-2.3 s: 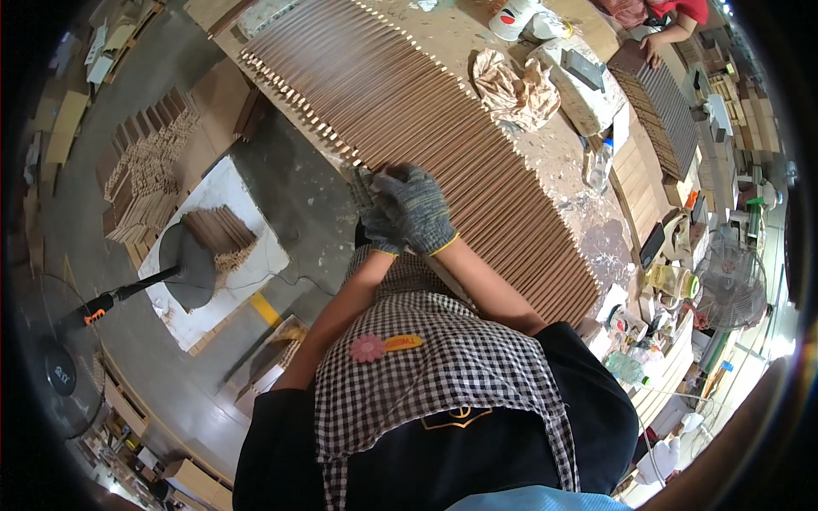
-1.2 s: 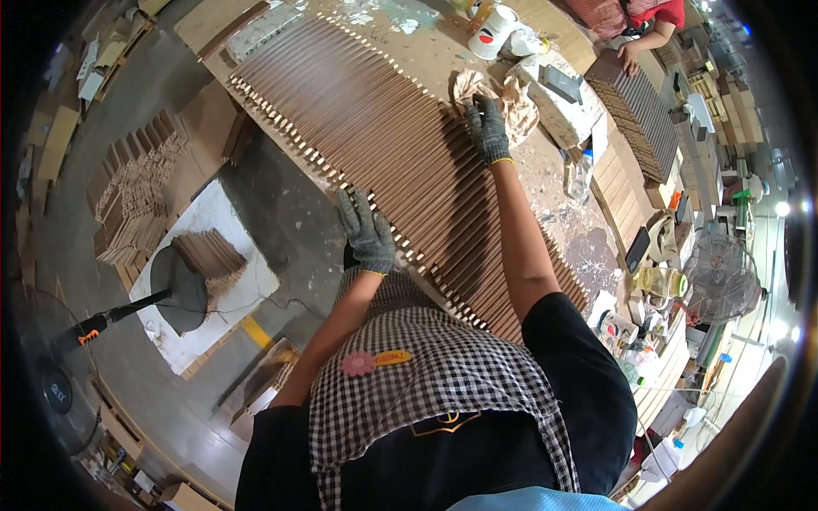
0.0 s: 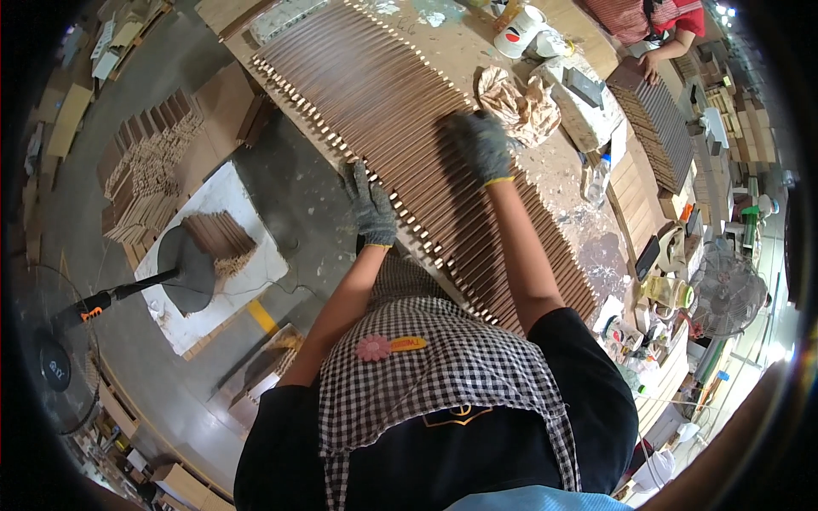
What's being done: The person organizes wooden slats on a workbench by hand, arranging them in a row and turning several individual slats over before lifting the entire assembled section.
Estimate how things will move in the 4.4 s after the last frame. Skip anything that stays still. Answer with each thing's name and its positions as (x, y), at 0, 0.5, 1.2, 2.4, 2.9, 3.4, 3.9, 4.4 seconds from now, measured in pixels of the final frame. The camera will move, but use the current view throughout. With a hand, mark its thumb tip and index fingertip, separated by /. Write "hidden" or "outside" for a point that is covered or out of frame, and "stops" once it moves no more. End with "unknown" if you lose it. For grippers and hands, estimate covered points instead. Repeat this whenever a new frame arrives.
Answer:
small folded piece of sandpaper: hidden (398, 157) (404, 166) (471, 111) (445, 160) (414, 164) (437, 138) (443, 129)
right hand: (452, 129)/(454, 120) (414, 162)/(415, 149) (410, 179)/(404, 161) (478, 127)/(472, 117) (443, 168)/(450, 148) (414, 175)/(414, 153) (450, 149)/(430, 140) (444, 136)/(447, 132)

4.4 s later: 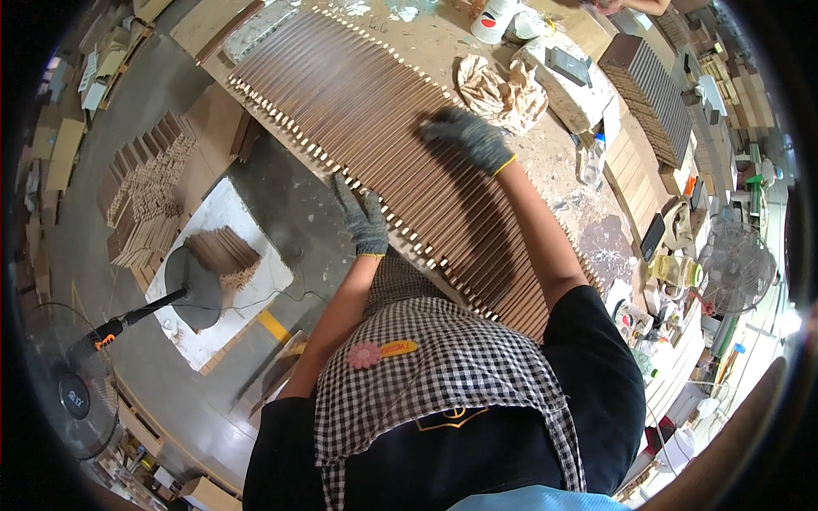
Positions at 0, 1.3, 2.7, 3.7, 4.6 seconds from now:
small folded piece of sandpaper: (426, 125) (383, 199) (412, 178) (485, 118) (480, 151)
left hand: (372, 190)/(336, 176) (366, 197)/(340, 180) (401, 200)/(372, 178) (402, 198)/(361, 184) (401, 210)/(365, 190)
right hand: (426, 132)/(431, 127) (394, 210)/(392, 189) (423, 200)/(411, 189) (494, 128)/(486, 117) (477, 157)/(477, 146)

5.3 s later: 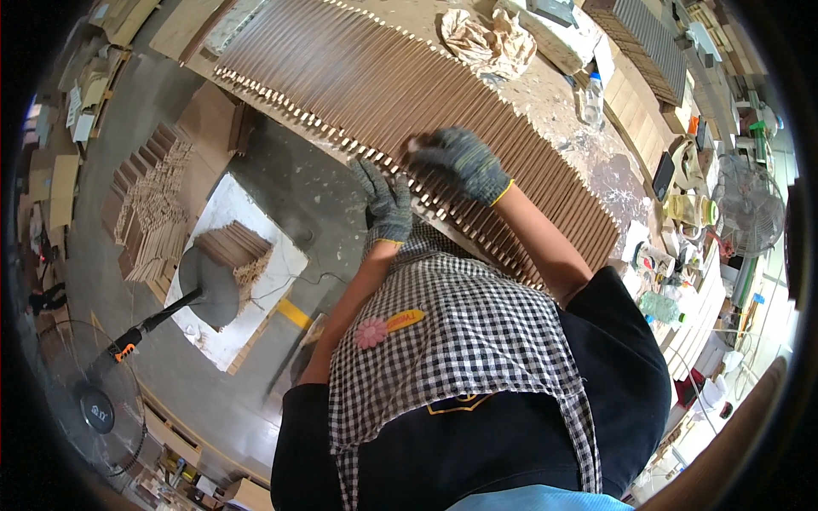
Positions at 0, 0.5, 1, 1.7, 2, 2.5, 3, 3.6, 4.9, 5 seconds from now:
small folded piece of sandpaper: (410, 146) (453, 95) (444, 114) (485, 68) (426, 135) (488, 83) (502, 66) (507, 86) (498, 70) (498, 70)
right hand: (424, 166)/(416, 147) (456, 100)/(457, 102) (448, 119)/(452, 122) (487, 82)/(487, 67) (428, 155)/(424, 137) (487, 96)/(485, 88) (500, 76)/(506, 61) (503, 95)/(508, 81) (493, 82)/(500, 62) (494, 82)/(500, 63)

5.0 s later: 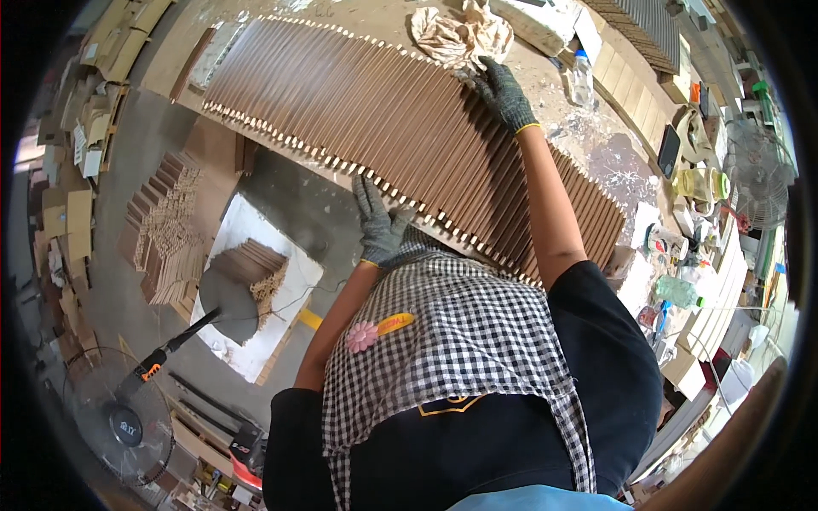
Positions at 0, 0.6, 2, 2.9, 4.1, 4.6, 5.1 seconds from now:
small folded piece of sandpaper: (478, 65) (422, 204) (518, 65) (501, 72) (358, 116) (407, 51) (380, 81)
left hand: (412, 210)/(363, 178) (408, 207)/(361, 178) (436, 230)/(440, 205) (428, 234)/(415, 199) (334, 156)/(306, 148) stops
right hand: (476, 79)/(480, 58) (424, 235)/(423, 207) (518, 68)/(520, 62) (500, 75)/(510, 65) (360, 134)/(355, 121) (412, 54)/(409, 46) (384, 90)/(376, 83)

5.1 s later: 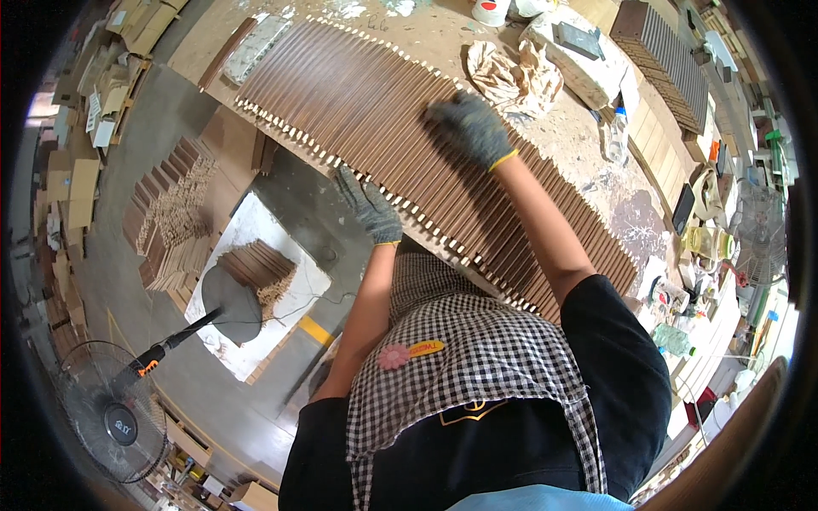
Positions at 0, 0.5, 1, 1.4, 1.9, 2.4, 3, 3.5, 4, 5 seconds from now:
small folded piece of sandpaper: (432, 111) (398, 154) (416, 142) (450, 103) (464, 87) (401, 135) (364, 154) (385, 121) (413, 84) (349, 153)
left hand: (368, 180)/(341, 167) (370, 181)/(339, 168) (375, 178)/(342, 166) (378, 181)/(342, 168) (377, 182)/(341, 167) (371, 177)/(339, 164) (354, 168)/(327, 157) (353, 169)/(327, 157) (355, 169)/(326, 156) (341, 171)/(331, 153)
right hand: (435, 122)/(428, 112) (410, 176)/(393, 161) (420, 167)/(409, 149) (456, 119)/(447, 104) (471, 97)/(467, 86) (413, 153)/(401, 130) (385, 169)/(362, 159) (407, 135)/(386, 119) (425, 97)/(413, 84) (370, 168)/(351, 152)

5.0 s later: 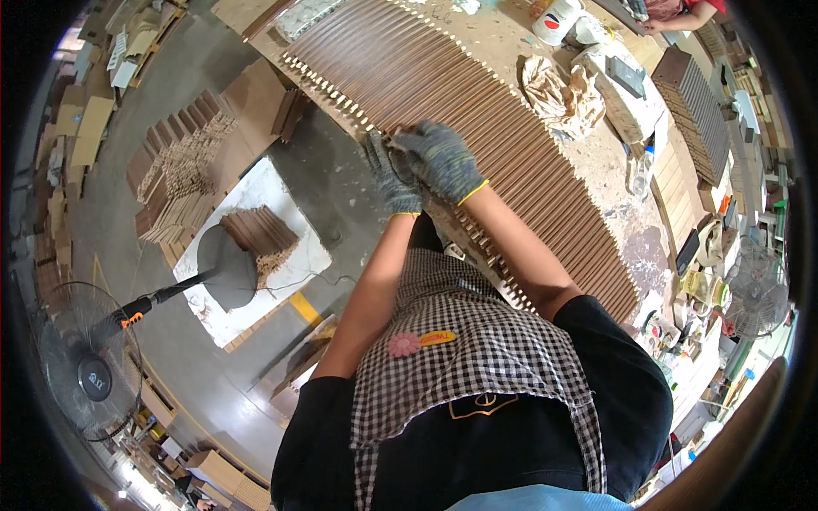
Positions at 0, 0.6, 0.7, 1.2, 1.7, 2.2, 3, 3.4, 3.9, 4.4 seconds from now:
small folded piece of sandpaper: (397, 134) (431, 101) (444, 95) (488, 67) (406, 126) (443, 100) (411, 142) (409, 141) (435, 108) (463, 97)
right hand: (415, 153)/(400, 133) (441, 122)/(439, 90) (457, 111)/(458, 85) (485, 69)/(499, 67) (420, 147)/(399, 141) (458, 117)/(438, 109) (429, 154)/(409, 144) (433, 147)/(401, 146) (448, 124)/(425, 111) (479, 112)/(457, 104)

